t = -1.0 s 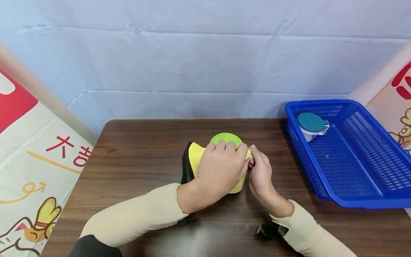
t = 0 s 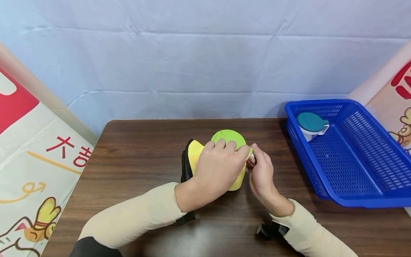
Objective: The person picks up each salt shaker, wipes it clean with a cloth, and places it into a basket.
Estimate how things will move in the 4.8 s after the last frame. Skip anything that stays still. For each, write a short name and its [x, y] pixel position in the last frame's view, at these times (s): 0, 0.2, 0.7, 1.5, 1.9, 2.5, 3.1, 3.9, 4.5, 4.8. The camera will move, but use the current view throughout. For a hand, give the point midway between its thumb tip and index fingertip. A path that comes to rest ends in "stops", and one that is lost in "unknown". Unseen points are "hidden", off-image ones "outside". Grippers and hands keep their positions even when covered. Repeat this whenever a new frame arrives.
salt shaker with lime green lid: [229, 143] [229, 144] [232, 147] [233, 153] [233, 155] [232, 158] [231, 160] [231, 153] [231, 152] [230, 150]
yellow cloth with black edge: [211, 168] [211, 168] [210, 165] [205, 164] [203, 164] [200, 163] [193, 157] [188, 157] [201, 168] [213, 171]
left hand: [240, 154] [240, 154] [235, 157] [230, 163] [223, 163] [220, 161] [211, 152] [207, 148] [227, 160] [241, 160]

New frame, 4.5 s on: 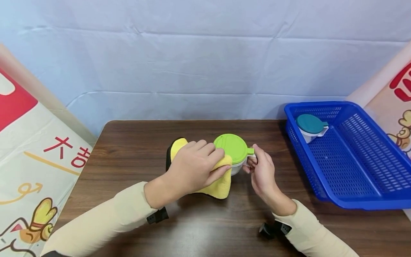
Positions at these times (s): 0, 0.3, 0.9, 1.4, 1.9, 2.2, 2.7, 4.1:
salt shaker with lime green lid: [231, 153] [230, 151] [228, 146] [228, 145] [229, 147] [232, 150] [232, 154] [233, 163]
yellow cloth with black edge: [201, 170] [214, 172] [215, 171] [213, 170] [211, 171] [209, 170] [206, 169] [196, 171]
left hand: [228, 162] [241, 162] [247, 156] [241, 156] [243, 159] [241, 161] [234, 166] [218, 165]

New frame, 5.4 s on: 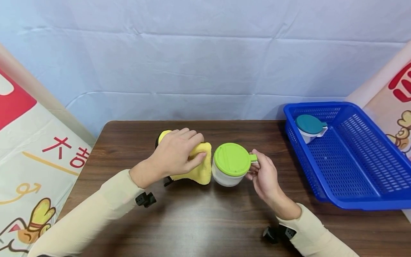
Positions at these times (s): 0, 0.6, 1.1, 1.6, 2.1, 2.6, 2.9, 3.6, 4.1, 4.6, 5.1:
salt shaker with lime green lid: [231, 164] [227, 170] [226, 172] [226, 175] [225, 174] [224, 175] [222, 175] [221, 177] [220, 177] [224, 174] [226, 171]
yellow cloth with black edge: [187, 160] [191, 162] [192, 161] [196, 157] [199, 154] [207, 149] [212, 146] [215, 147] [212, 150] [202, 154] [190, 157]
left hand: [206, 149] [209, 156] [211, 155] [217, 153] [222, 151] [230, 150] [236, 152] [240, 156] [237, 157] [227, 152] [212, 150]
right hand: [257, 156] [254, 160] [254, 161] [253, 161] [250, 161] [249, 161] [247, 161] [243, 160] [244, 162] [252, 160] [255, 159]

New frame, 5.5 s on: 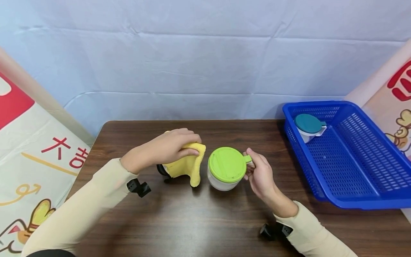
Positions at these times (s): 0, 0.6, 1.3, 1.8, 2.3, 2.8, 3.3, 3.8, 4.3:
salt shaker with lime green lid: [227, 168] [227, 168] [226, 168] [226, 168] [225, 170] [224, 171] [223, 173] [223, 173] [220, 174]
yellow cloth with black edge: [184, 160] [185, 167] [191, 166] [191, 164] [190, 163] [190, 161] [194, 156] [198, 154] [208, 149]
left hand: [204, 153] [203, 161] [211, 161] [212, 160] [211, 159] [211, 156] [216, 151] [220, 149] [232, 148]
right hand: [255, 158] [253, 156] [250, 157] [250, 158] [250, 159] [250, 160] [248, 161] [247, 160] [244, 161]

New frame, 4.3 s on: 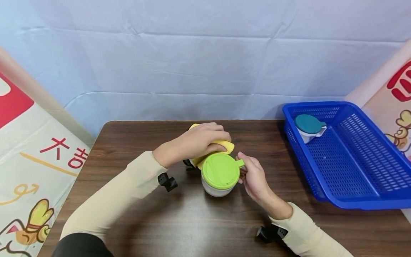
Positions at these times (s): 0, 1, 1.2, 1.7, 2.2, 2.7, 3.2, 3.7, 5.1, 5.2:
salt shaker with lime green lid: [220, 174] [218, 177] [219, 176] [222, 173] [225, 169] [228, 165] [229, 162] [229, 164] stops
yellow cloth with black edge: [209, 149] [214, 149] [210, 149] [200, 153] [192, 156] [187, 157] [191, 163] [195, 165] [194, 158] [194, 158]
left hand: [232, 149] [237, 155] [233, 152] [224, 148] [213, 148] [206, 148] [209, 153] [215, 155] [215, 151] [215, 151]
right hand: [245, 161] [240, 162] [243, 163] [248, 161] [252, 158] [254, 153] [256, 152] [254, 152] stops

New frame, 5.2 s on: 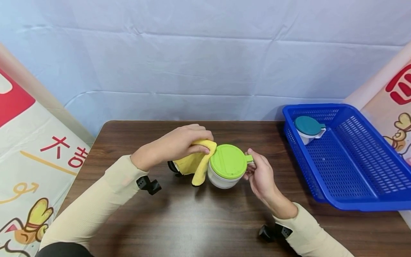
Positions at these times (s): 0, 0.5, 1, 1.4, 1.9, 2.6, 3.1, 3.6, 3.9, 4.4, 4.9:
salt shaker with lime green lid: [227, 166] [226, 167] [226, 169] [225, 170] [223, 172] [220, 173] [218, 175] [219, 174] [221, 173] [225, 170] [225, 168]
yellow cloth with black edge: [195, 158] [195, 157] [196, 154] [200, 152] [206, 149] [214, 146] [215, 147] [208, 151] [204, 153] [196, 153] [189, 156]
left hand: [215, 151] [216, 149] [219, 146] [223, 144] [229, 145] [237, 149] [238, 152] [233, 151] [228, 148] [215, 142] [210, 141]
right hand: [253, 154] [252, 157] [251, 157] [251, 159] [250, 161] [246, 161] [241, 161] [247, 162] [250, 162] [253, 159] [253, 158]

